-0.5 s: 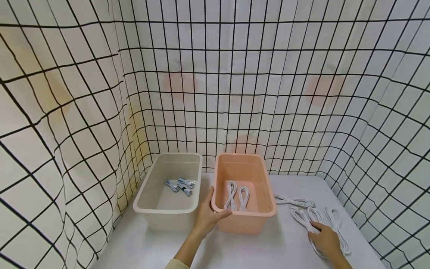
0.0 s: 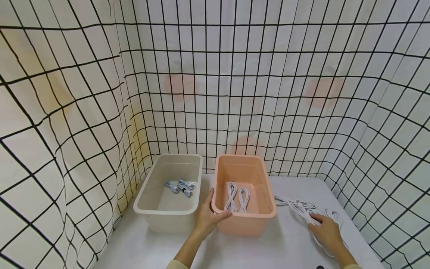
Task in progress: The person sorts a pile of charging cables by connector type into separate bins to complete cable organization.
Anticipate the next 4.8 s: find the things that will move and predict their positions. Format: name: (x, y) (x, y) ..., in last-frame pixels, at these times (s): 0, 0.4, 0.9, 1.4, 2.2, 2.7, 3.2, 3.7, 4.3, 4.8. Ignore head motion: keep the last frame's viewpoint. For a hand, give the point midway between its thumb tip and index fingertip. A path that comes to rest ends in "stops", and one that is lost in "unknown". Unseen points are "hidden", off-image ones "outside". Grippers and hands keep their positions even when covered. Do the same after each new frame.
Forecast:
coiled white cable: (308, 217) (305, 211) (306, 205) (301, 193) (281, 178) (262, 177) (225, 197) stops
right hand: (311, 218) (309, 212) (310, 206) (307, 194) (288, 180) (269, 179) (237, 177) (244, 179) (249, 180) (256, 180)

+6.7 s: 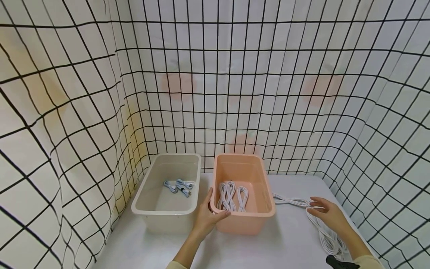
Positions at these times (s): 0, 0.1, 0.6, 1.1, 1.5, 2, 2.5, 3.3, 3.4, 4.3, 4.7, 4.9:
coiled white cable: (322, 233) (322, 233) (322, 233) (322, 233) (322, 225) (324, 226) (325, 225) (320, 216) (319, 214) (311, 203) (304, 196) (298, 191)
right hand: (310, 202) (311, 204) (316, 209) (318, 221) (320, 231) (326, 233) (328, 228) (321, 217) (321, 216) (314, 203) (307, 196) (301, 192)

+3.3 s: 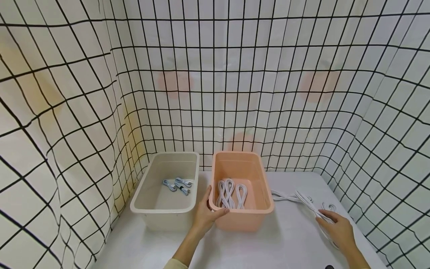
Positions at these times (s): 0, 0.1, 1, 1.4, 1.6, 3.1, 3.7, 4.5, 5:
coiled white cable: (317, 212) (316, 210) (307, 199) (301, 193) (295, 188) (235, 194) stops
right hand: (319, 213) (319, 212) (311, 199) (305, 192) (299, 188) (270, 169) (270, 173) (280, 177) (293, 183)

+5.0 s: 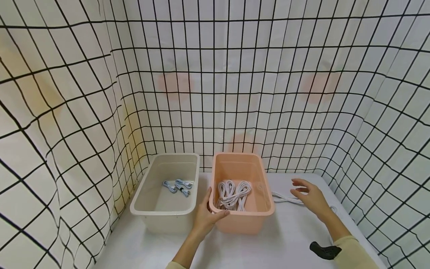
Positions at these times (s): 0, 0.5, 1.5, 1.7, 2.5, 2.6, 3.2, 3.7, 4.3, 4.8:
coiled white cable: (337, 232) (337, 232) (335, 224) (335, 225) (336, 222) (334, 219) (329, 208) (319, 193) (296, 181) (276, 177)
right hand: (294, 184) (308, 197) (337, 237) (339, 236) (344, 228) (342, 225) (338, 212) (327, 198) (304, 184) (285, 180)

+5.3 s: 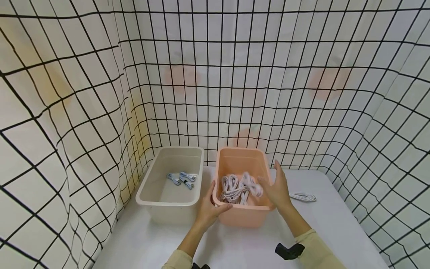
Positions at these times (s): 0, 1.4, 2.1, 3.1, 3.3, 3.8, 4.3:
coiled white cable: (300, 197) (300, 197) (300, 197) (289, 193) (290, 193) (290, 193) (291, 187)
right hand: (271, 168) (284, 170) (292, 174) (300, 197) (301, 198) (301, 199) (303, 196)

